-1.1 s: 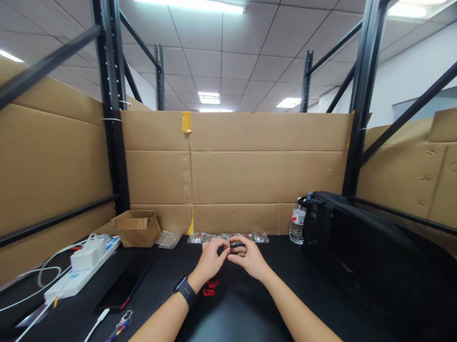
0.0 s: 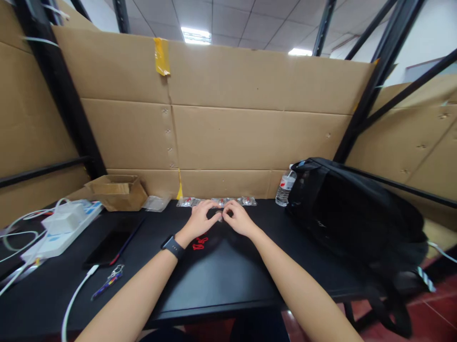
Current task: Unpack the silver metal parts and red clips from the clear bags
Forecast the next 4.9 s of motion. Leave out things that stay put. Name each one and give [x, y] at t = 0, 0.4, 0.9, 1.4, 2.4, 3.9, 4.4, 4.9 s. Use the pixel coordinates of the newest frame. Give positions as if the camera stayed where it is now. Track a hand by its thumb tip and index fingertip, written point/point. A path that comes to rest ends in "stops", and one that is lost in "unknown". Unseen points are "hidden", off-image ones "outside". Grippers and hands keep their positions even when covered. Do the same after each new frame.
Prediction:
silver metal disc: [221, 215] [218, 221] [214, 225] stops
silver metal disc: [239, 228] [238, 227] [238, 227] [233, 219] [224, 211] [226, 208] [240, 208] [243, 213]
small red clip: [220, 214] [221, 218] [214, 222] [213, 224] [213, 224] [213, 224] [213, 224] hidden
small red clip: hidden hidden hidden [200, 233] [219, 212] [223, 208] [241, 204] [244, 209]
left hand: [220, 213]/[222, 209] [219, 218]/[220, 219] [213, 220]/[215, 222] [203, 229]/[203, 229] [220, 213]/[219, 214] [223, 209]/[224, 210] [216, 216]/[216, 217] [214, 224]/[215, 224]
right hand: [224, 215]/[224, 218] [225, 221]/[226, 217] [240, 234]/[235, 224] [234, 228]/[230, 219] [221, 220]/[222, 207] [228, 210]/[227, 210] [242, 202]/[241, 204] [246, 208]/[242, 206]

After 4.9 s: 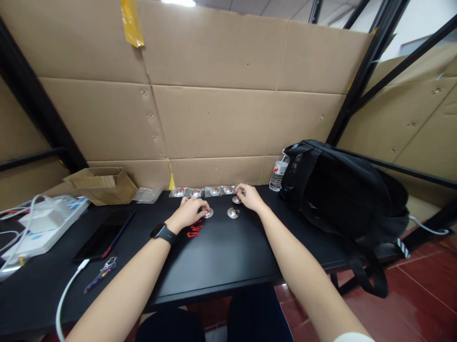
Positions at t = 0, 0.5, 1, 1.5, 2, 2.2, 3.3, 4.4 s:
silver metal disc: [208, 214] [209, 212] [209, 208] [211, 201] [211, 202] [212, 200] [215, 198] [225, 190]
silver metal disc: [236, 199] [218, 212] [216, 208] [214, 201] [213, 202] [213, 201] [217, 198] [226, 190]
small red clip: hidden hidden hidden [209, 201] hidden hidden [211, 199] [221, 190]
small red clip: [238, 196] [219, 211] [218, 206] [216, 201] hidden hidden [220, 198] [230, 190]
left hand: [208, 212]/[209, 212] [207, 210]/[207, 213] [207, 205]/[208, 208] [211, 200]/[212, 201] [210, 200]/[212, 200] [211, 200]/[212, 200] [159, 188]/[152, 185] [195, 197]/[197, 199]
right hand: [239, 195]/[236, 193] [221, 213]/[217, 211] [219, 207]/[218, 208] [214, 201]/[216, 201] [213, 201]/[211, 193] [212, 200]/[210, 192] [213, 205]/[212, 192] [222, 196]/[222, 184]

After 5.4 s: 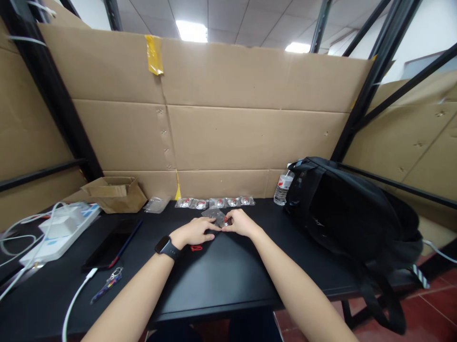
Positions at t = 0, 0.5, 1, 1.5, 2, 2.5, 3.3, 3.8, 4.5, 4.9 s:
silver metal disc: [226, 220] [220, 223] [219, 218] [217, 212] [219, 210] [216, 213] [213, 204] [203, 194] stops
silver metal disc: [228, 221] [220, 223] [219, 219] [216, 213] [219, 212] [218, 217] [215, 211] hidden hidden hidden
silver metal disc: [237, 227] [237, 227] [237, 227] [237, 227] [237, 227] [237, 227] [237, 227] [237, 227] [235, 220] [226, 214]
small red clip: [226, 219] [220, 221] [219, 217] [217, 212] [219, 210] [218, 210] [216, 210] hidden hidden hidden
small red clip: [198, 235] [198, 235] [198, 235] [198, 235] [198, 235] [198, 235] [198, 235] [198, 235] [202, 235] [207, 224]
small clear plastic bag: [214, 217] [214, 213] [214, 213] [218, 217] [220, 213] [217, 213] [213, 205] [203, 195] stops
left hand: [213, 237]/[222, 230] [212, 240]/[222, 231] [211, 240]/[223, 231] [206, 224]/[214, 219] [216, 218]/[218, 220] [209, 217]/[212, 216] [207, 209]/[208, 208] [199, 211]/[198, 213] [205, 227]/[205, 228] [207, 220]/[206, 224]
right hand: [223, 231]/[226, 225] [223, 228]/[221, 223] [224, 220]/[224, 218] [233, 222]/[231, 215] [228, 221]/[225, 218] [225, 216]/[220, 215] [222, 215]/[221, 205] [233, 225]/[230, 214] [237, 224]/[232, 216] [225, 221]/[222, 209]

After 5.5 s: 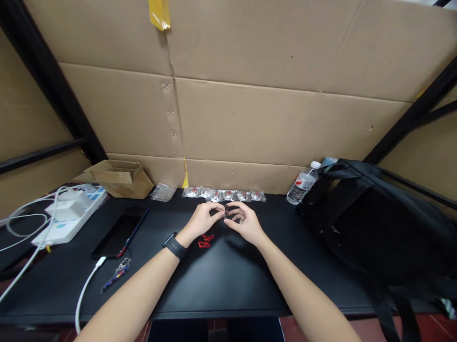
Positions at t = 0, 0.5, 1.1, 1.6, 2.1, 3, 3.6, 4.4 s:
silver metal disc: [229, 213] [228, 214] [226, 213] [228, 226] stops
silver metal disc: hidden hidden hidden hidden [245, 224] [230, 213] [231, 212] [227, 215]
small red clip: [224, 212] [223, 213] [224, 214] [229, 223] stops
small red clip: hidden hidden hidden hidden [206, 237] [225, 212] stops
left hand: [225, 213]/[226, 213] [224, 213]/[226, 215] [224, 213]/[226, 214] [219, 217]/[223, 213] [208, 224]/[207, 227] [227, 213]/[228, 212] [225, 212]/[227, 212] [225, 209]/[227, 207]
right hand: [226, 222]/[228, 207] [225, 223]/[227, 209] [229, 215]/[228, 219] [232, 218]/[231, 219] [247, 232]/[240, 218] [229, 221]/[229, 205] [227, 220]/[232, 213] [231, 216]/[230, 219]

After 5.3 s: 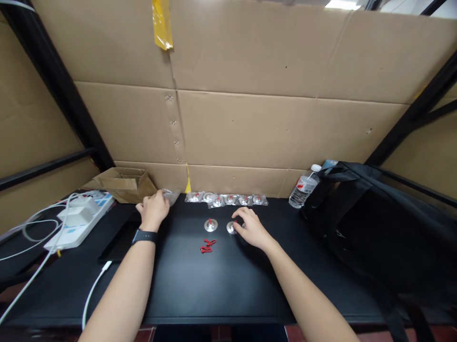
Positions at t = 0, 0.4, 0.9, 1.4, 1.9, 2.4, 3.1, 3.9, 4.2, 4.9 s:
silver metal disc: [232, 228] [232, 228] [232, 228] [232, 228] [235, 229] [235, 214] [233, 216] [243, 209] [242, 209] [241, 219]
silver metal disc: [211, 225] [211, 225] [211, 225] [211, 225] [212, 226] [226, 216] [231, 216] [241, 209] [240, 209] [240, 220]
small red clip: [233, 225] [233, 225] [233, 225] [235, 226] [236, 220] [237, 214] [235, 216] hidden hidden hidden
small red clip: [211, 223] [211, 223] [211, 223] [211, 223] [211, 223] [223, 216] [229, 216] hidden hidden [241, 217]
small clear plastic bag: [170, 197] [168, 196] [170, 196] [213, 201] [215, 206] [215, 206] [215, 206] [218, 210] [219, 210] [227, 213]
left hand: [168, 197]/[167, 191] [166, 206]/[172, 197] [166, 199]/[171, 193] [215, 216]/[221, 214] [211, 223]/[213, 226] [224, 215]/[224, 217] [227, 213]/[228, 213] [221, 223]/[221, 213] [222, 227]/[220, 216] [223, 235]/[231, 228]
right hand: [236, 224]/[233, 219] [236, 226]/[231, 219] [236, 227]/[231, 219] [235, 230]/[229, 227] [238, 227]/[235, 230] [238, 213]/[236, 215] [234, 216]/[232, 208] [241, 208]/[242, 199] [240, 209]/[242, 199] [238, 227]/[236, 214]

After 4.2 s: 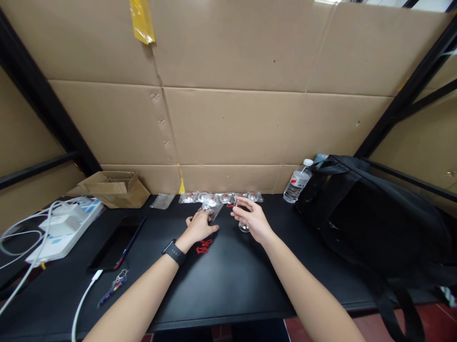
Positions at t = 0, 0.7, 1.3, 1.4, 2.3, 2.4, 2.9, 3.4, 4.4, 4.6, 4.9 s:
silver metal disc: [236, 208] [236, 218] [234, 220] [231, 222] [222, 214] [223, 215] [222, 217] [222, 219] [223, 217] [215, 210] [200, 204]
silver metal disc: [234, 208] [235, 219] [233, 221] [230, 222] [222, 215] [223, 216] [222, 218] [222, 220] [223, 218] [215, 211] [200, 205]
small red clip: hidden [236, 216] [234, 218] [233, 220] [224, 215] [223, 214] [223, 216] [223, 216] [223, 216] [216, 210] [200, 203]
small clear plastic bag: [214, 210] [221, 213] [220, 216] [220, 215] [222, 221] [222, 223] [223, 218] [222, 219] [223, 217] [215, 211] [200, 205]
left hand: [218, 227]/[215, 215] [219, 235]/[227, 227] [218, 238]/[228, 232] [218, 238]/[228, 233] [213, 240]/[226, 240] [211, 233]/[223, 236] [218, 222]/[217, 223] [213, 220]/[216, 214] [217, 216]/[218, 217] [208, 210]/[209, 211] [192, 205]/[191, 203]
right hand: [234, 208]/[236, 198] [233, 226]/[231, 213] [230, 229]/[229, 220] [230, 228]/[228, 221] [226, 218]/[224, 211] [225, 219]/[224, 211] [231, 222]/[231, 221] [231, 217]/[233, 220] [229, 216]/[227, 207] [230, 216]/[229, 206] [235, 216]/[231, 206]

